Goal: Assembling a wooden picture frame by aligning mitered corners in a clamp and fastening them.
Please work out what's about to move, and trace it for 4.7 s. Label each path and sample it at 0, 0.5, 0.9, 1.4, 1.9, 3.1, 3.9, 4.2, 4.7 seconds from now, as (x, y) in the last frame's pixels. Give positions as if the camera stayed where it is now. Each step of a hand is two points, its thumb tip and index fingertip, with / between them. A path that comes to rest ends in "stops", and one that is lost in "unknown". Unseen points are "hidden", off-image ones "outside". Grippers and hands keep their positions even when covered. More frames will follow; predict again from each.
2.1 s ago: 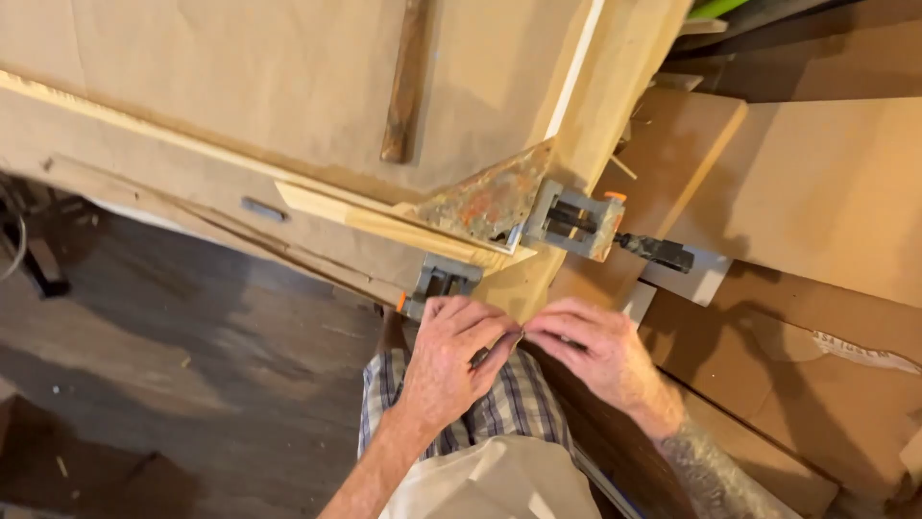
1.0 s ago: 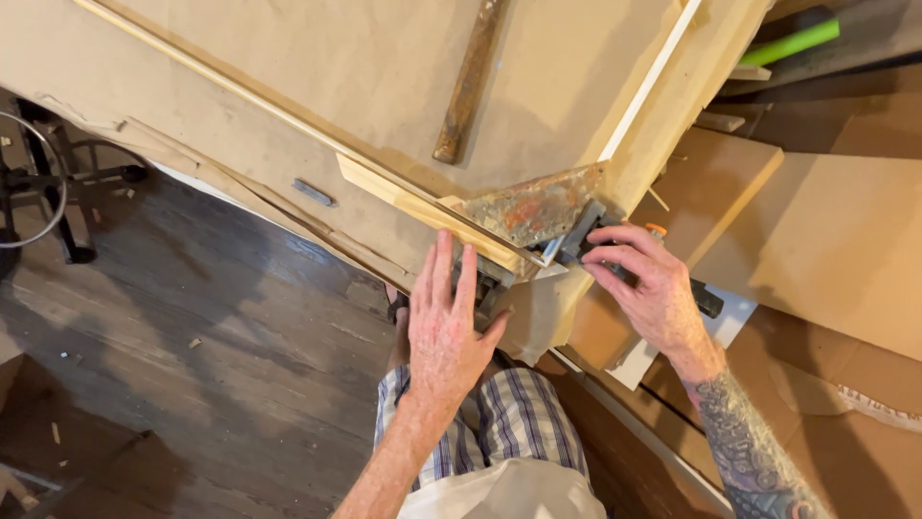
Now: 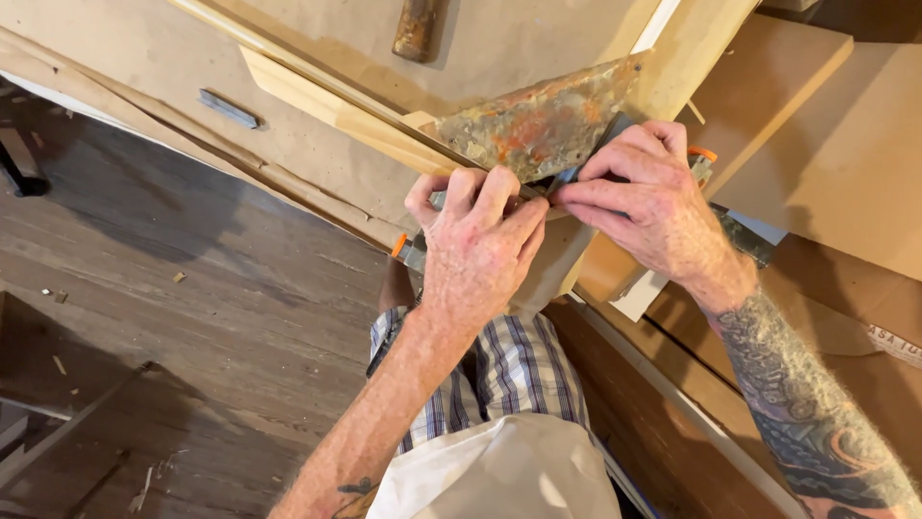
wooden-handled hammer: (416, 27) (416, 27) (416, 27) (416, 27) (416, 27) (688, 263) (594, 305) (600, 307) (618, 315)
left hand: (540, 198)/(527, 221) (513, 190)/(529, 225) (524, 197)/(533, 218) (527, 191)/(534, 214) (532, 196)/(529, 222) (542, 215)/(527, 213) (524, 216)/(516, 226) (526, 217)/(520, 218) (532, 209)/(522, 212)
right hand: (559, 202)/(564, 197) (560, 209)/(556, 189) (559, 207)/(554, 190) (559, 207)/(556, 191) (558, 209)/(556, 194) (668, 398)/(693, 330) (594, 415)/(625, 346) (598, 419)/(631, 357) (615, 428)/(649, 358)

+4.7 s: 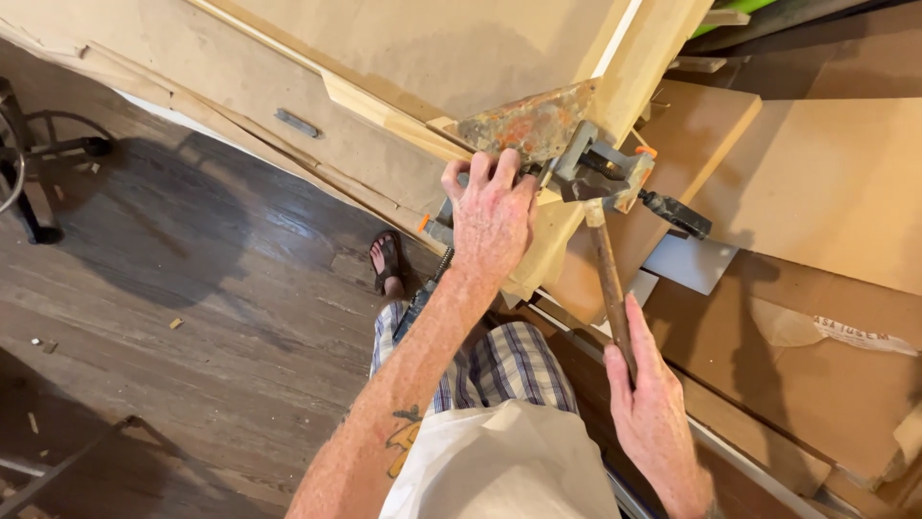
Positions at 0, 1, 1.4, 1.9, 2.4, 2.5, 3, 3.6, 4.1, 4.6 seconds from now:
wooden-handled hammer: (604, 262) (644, 295) (623, 292) (607, 270) (590, 253) (584, 254) (598, 254) (571, 253) (634, 248) (573, 248)
left hand: (530, 192)/(523, 193) (530, 214)/(543, 115) (522, 207)/(537, 109) (518, 208)/(536, 106) (514, 209)/(530, 105) (516, 211)/(529, 106) (509, 209)/(528, 108) stops
right hand: (610, 354)/(631, 298) (646, 405)/(633, 383) (631, 401)/(617, 377) (618, 376)/(606, 358) (592, 346)/(585, 329) (587, 347)/(577, 338) (603, 344)/(595, 324) (583, 337)/(581, 341) (614, 346)/(606, 330) (589, 332)/(586, 339)

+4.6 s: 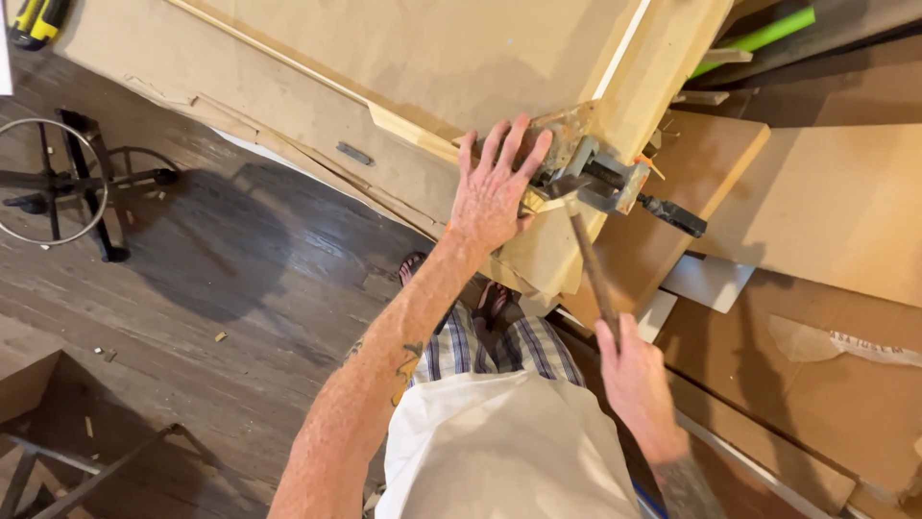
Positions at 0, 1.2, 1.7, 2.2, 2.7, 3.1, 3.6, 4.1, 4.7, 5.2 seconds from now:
wooden-handled hammer: (588, 254) outside outside stops
black clamp screw handle: (678, 218) (678, 218) (678, 218) (661, 215) (650, 210) (650, 206) (655, 219) (674, 229) stops
black clamp screw handle: (457, 306) (457, 306) (457, 306) (456, 289) (456, 272) (457, 272) (446, 317) stops
left hand: (530, 221)/(546, 134) (546, 229)/(544, 224) (467, 269)/(451, 265) (488, 276)/(472, 301) (471, 274)/(461, 297) (475, 279)/(463, 296) (484, 289)/(473, 307) (470, 312)/(457, 311) (469, 322)/(445, 310) (475, 323)/(444, 304)
right hand: (602, 327)/(600, 335) (500, 1)/outside (567, 33)/(561, 14) (634, 232)/(670, 234) (638, 220)/(649, 229) (652, 209)/(660, 205) (651, 229)/(665, 224) (688, 218)/(671, 231) (697, 220)/(677, 237) (710, 211)/(671, 245)

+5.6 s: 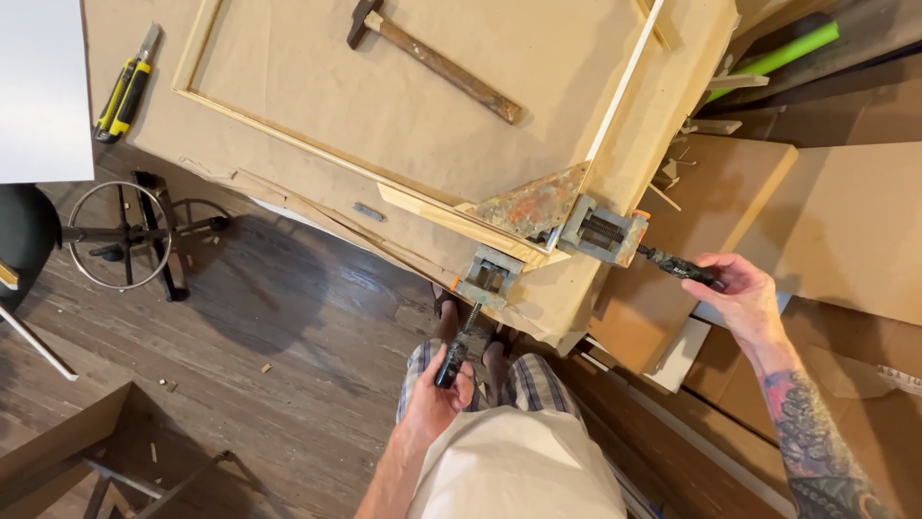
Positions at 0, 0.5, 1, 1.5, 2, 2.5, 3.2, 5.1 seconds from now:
thin wooden picture frame: (418, 79) (418, 79) (418, 79) (418, 79) (418, 79) (397, 55) outside outside
paint-stained triangular plate: (536, 205) (536, 205) (536, 205) (544, 194) (489, 148) (477, 140) stops
black clamp screw handle: (686, 270) (680, 265) (685, 264) (680, 263) (678, 252) stops
left hand: (444, 347)/(463, 366) (451, 358)/(465, 367) (501, 243)/(491, 189) (535, 229)/(526, 166) (481, 189)/(475, 132) (501, 228)/(495, 194) (518, 11)/outside unknown
right hand: (686, 287)/(697, 266) (698, 272)/(697, 261) (724, 269)/(712, 270) (729, 264)/(713, 264) (681, 188)/(687, 163) (584, 174)/(567, 173) (632, 87)/outside (567, 52)/(557, 20)

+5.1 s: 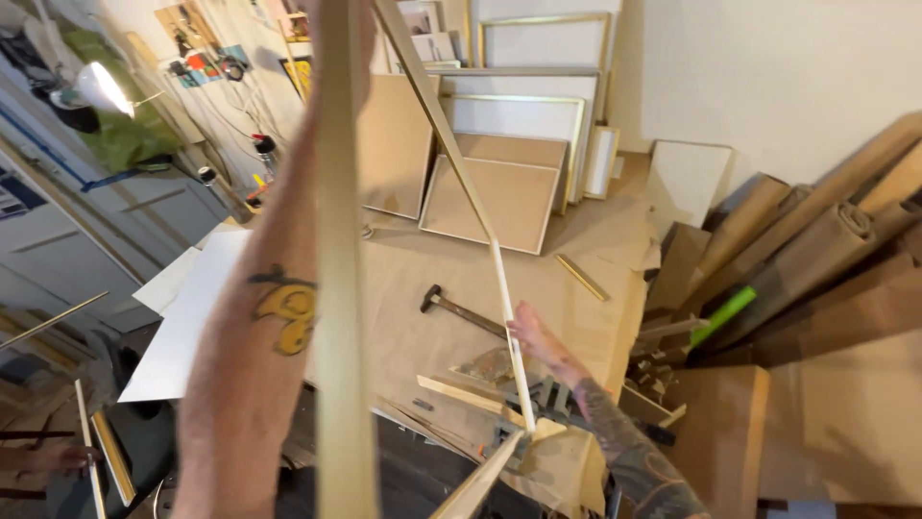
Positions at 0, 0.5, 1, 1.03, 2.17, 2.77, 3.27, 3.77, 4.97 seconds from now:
thin wooden picture frame: (418, 245) (324, 251) (391, 262) (394, 265) (450, 305) (461, 305) (447, 301) stops
yellow and black utility knife: (287, 349) (287, 349) (287, 349) (287, 349) (287, 349) (287, 349) (277, 344) (500, 469) (541, 462)
right hand: (524, 311)/(523, 300) (539, 306)/(526, 302) (649, 334)/(638, 327) (648, 333)/(636, 327) (555, 315)/(575, 318) (565, 342)/(579, 339) (506, 375)/(504, 363) (498, 449)/(511, 422) (522, 456)/(518, 432)

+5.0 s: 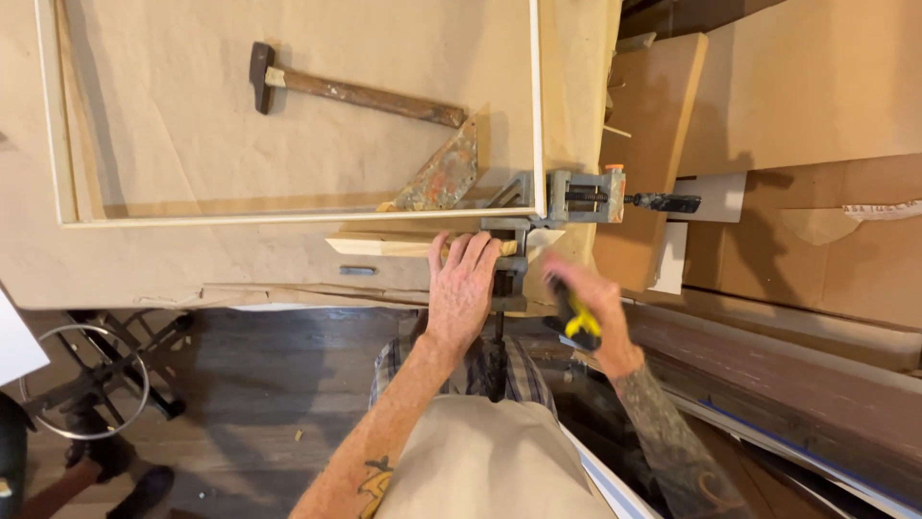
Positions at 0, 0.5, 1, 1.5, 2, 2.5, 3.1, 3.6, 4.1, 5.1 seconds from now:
thin wooden picture frame: (300, 89) (300, 89) (300, 89) (300, 89) (300, 89) (300, 89) (300, 89) (328, 76) stops
yellow and black utility knife: (575, 311) (579, 313) (654, 306) (624, 351) (228, 285) (12, 270) (24, 261) stops
left hand: (486, 273)/(494, 251) (486, 273)/(494, 249) (495, 283)/(501, 250) (502, 373)/(497, 381) (213, 466)/(255, 496) (142, 447)/(162, 415) (258, 262)/(288, 223) (270, 240)/(300, 221) (279, 244)/(306, 233) (291, 238)/(313, 228)
right hand: (541, 305)/(532, 284) (550, 296)/(545, 269) (589, 293)/(594, 279) (569, 363)/(571, 348) (217, 339)/(195, 278) (7, 265)/outside (538, 42)/(556, 28) (543, 49)/(545, 25) (556, 59)/(559, 37) (553, 85)/(562, 54)

